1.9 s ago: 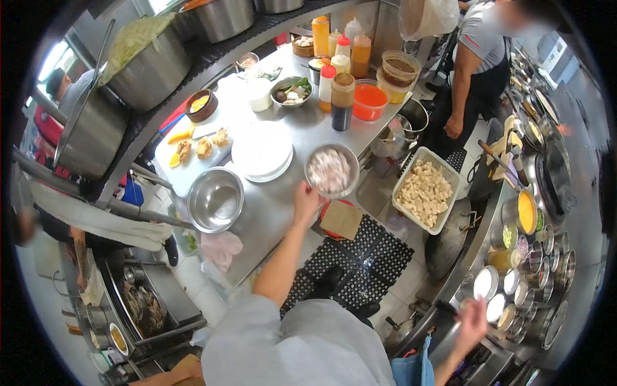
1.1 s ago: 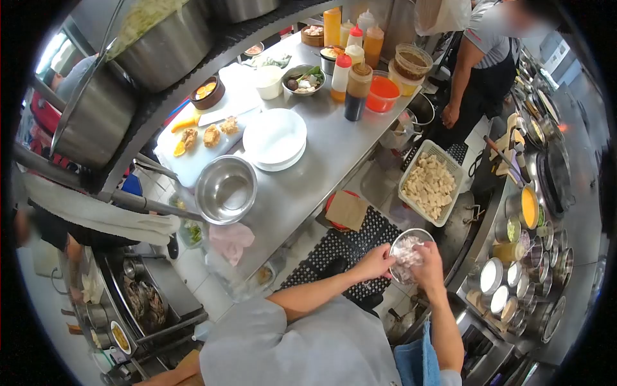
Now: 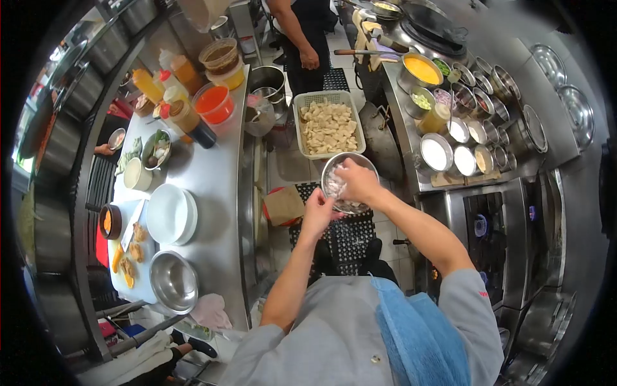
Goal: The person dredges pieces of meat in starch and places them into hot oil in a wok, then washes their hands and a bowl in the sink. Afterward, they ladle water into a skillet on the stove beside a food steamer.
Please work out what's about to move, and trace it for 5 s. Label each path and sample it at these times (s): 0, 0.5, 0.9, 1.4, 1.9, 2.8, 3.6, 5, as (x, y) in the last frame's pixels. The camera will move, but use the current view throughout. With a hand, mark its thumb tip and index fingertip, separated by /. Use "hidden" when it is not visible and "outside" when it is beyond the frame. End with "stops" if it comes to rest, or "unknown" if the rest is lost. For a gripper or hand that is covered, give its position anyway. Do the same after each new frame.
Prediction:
small steel mixing bowl: (349, 182) (357, 180) (392, 186) (470, 197) (534, 199) (548, 196) (533, 202) (557, 200)
starch-coated meat pieces: (339, 183) (356, 185) (392, 188) (468, 198) (538, 201) (548, 196) (533, 202) (556, 201)
left hand: (333, 197)/(330, 199) (341, 194)/(339, 195) (370, 197)/(368, 197) (452, 197)/(450, 197) (525, 193)/(524, 192) (541, 189)/(540, 188) (527, 196)/(525, 197) (551, 195)/(550, 194)
right hand: (344, 192)/(337, 175) (379, 190)/(351, 169) (410, 184)/(395, 164) (476, 207)/(472, 195) (547, 199)/(547, 187) (581, 184)/(581, 182) (572, 184)/(572, 179) (581, 196)/(580, 191)

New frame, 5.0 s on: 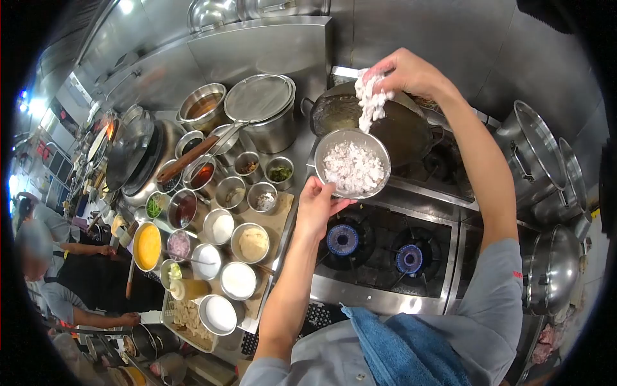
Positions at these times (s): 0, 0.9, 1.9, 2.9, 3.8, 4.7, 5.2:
small steel mixing bowl: (352, 164) (324, 246) (337, 208) (337, 200) (345, 216) (342, 198) (347, 170)
starch-coated meat pieces: (353, 167) (325, 247) (332, 215) (337, 202) (341, 223) (338, 204) (354, 111)
left hand: (333, 182)/(330, 184) (306, 267)/(304, 268) (320, 227)/(319, 228) (319, 220)/(317, 224) (326, 238)/(324, 240) (324, 219)/(322, 218) (328, 190)/(324, 195)
right hand: (378, 92)/(367, 84) (392, 106)/(392, 100) (350, 219)/(320, 208) (375, 133)/(371, 123) (357, 228)/(335, 218) (348, 211)/(327, 204) (352, 114)/(343, 101)

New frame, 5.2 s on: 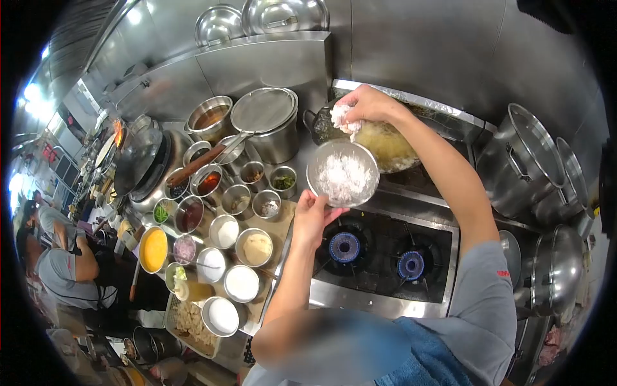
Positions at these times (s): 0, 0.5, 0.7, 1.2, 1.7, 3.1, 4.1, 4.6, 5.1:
small steel mixing bowl: (343, 174) (316, 229) (315, 227) (328, 215) (333, 208) (330, 201) (360, 263) outside hidden
starch-coated meat pieces: (344, 118) (338, 122) (350, 132) (350, 132) (350, 132) (350, 132) (350, 132) (350, 132) hidden
left hand: (326, 193)/(322, 197) (301, 251)/(302, 252) (299, 249)/(300, 250) (313, 234)/(310, 237) (319, 227)/(318, 228) (316, 223)/(313, 227) (338, 281)/(337, 276) outside unknown
right hand: (348, 123)/(340, 111) (342, 113)/(340, 110) (359, 78)/(357, 71) (339, 238)/(319, 228) (338, 218)/(327, 212) (343, 216)/(317, 207) (352, 284)/(341, 266) outside/(420, 381) unknown

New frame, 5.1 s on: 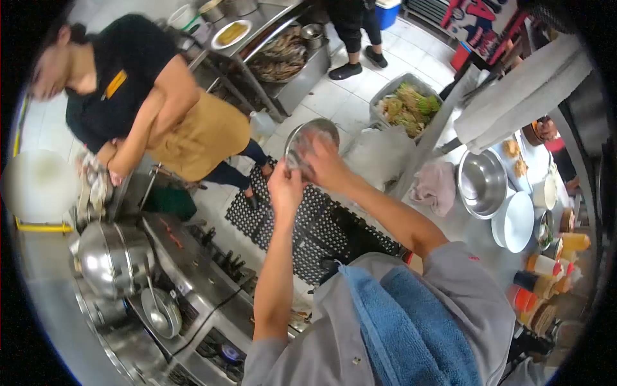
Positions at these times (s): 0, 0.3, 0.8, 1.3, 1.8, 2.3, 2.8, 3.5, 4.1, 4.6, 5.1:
small steel mixing bowl: (311, 147) (361, 122) (370, 127) (318, 166) (182, 229) (122, 211) (118, 178) (126, 107) (127, 109) (132, 107) (136, 110)
left hand: (296, 169)/(296, 166) (346, 139)/(344, 134) (359, 136)/(360, 131) (305, 181)/(306, 180) (186, 245)/(187, 244) (127, 225)/(129, 226) (117, 191)/(119, 194) (127, 114)/(128, 116) (128, 116)/(128, 119) (126, 116)/(128, 118) (120, 120)/(123, 121)
right hand: (306, 170)/(299, 153) (341, 145)/(342, 132) (367, 154)/(366, 150) (314, 164)/(311, 156) (175, 237)/(173, 235) (104, 172)/(104, 171) (112, 122)/(113, 123) (119, 104)/(121, 105) (119, 113)/(122, 111) (140, 97)/(141, 95) (138, 98)/(140, 97)

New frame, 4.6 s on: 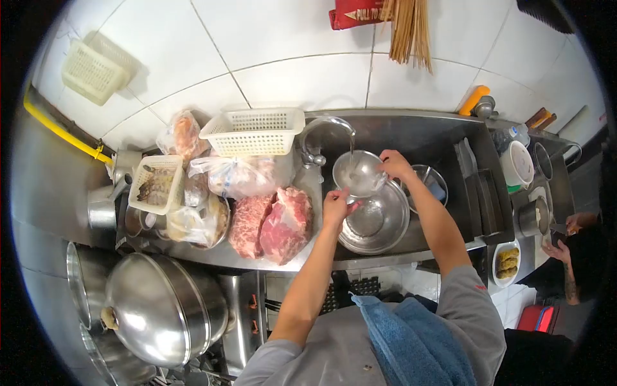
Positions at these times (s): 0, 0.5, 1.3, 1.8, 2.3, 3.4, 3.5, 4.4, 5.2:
small steel mixing bowl: (360, 174) (354, 174) (335, 176) (347, 169) (357, 180) (370, 174) (391, 185) (350, 173) (350, 215)
left hand: (346, 188)/(343, 192) (339, 198)/(337, 197) (359, 232)/(348, 233) (375, 240)/(372, 241) (338, 210)/(338, 208) (332, 259)/(336, 255) (336, 235)/(341, 231) (358, 142)/(358, 142) (291, 358)/(289, 351)
right hand: (378, 168)/(380, 164) (376, 166)/(377, 165) (329, 151)/(335, 155) (367, 169)/(372, 168) (380, 170)/(381, 169) (394, 181)/(396, 176) (413, 187)/(415, 182) (365, 165)/(362, 161) (333, 176)/(334, 181)

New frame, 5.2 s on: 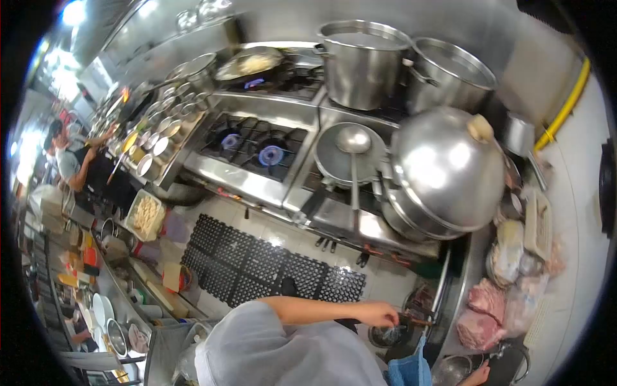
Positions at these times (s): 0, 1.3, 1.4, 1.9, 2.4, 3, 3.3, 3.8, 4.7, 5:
steel bowl of vegetables and mushrooms: hidden (88, 298) (88, 298) (88, 298) (88, 298) (88, 298) (88, 298) (82, 293) (100, 281) hidden
left hand: (392, 325)/(396, 323) (207, 297)/(211, 298) (199, 293)/(203, 294) (153, 277)/(158, 279) (168, 243)/(170, 248) (86, 291)/(88, 291) (90, 302)/(93, 304) (84, 303)/(84, 304) (94, 283)/(93, 284) (77, 255)/(77, 254)
right hand: (488, 364)/(483, 364) (225, 218)/(229, 219) (223, 219)/(228, 222) (209, 224)/(210, 228) (233, 203)/(242, 198) (211, 224)/(213, 224) (189, 218)/(191, 218) (176, 226)/(178, 226) (211, 246)/(216, 247) (206, 246)/(207, 246)

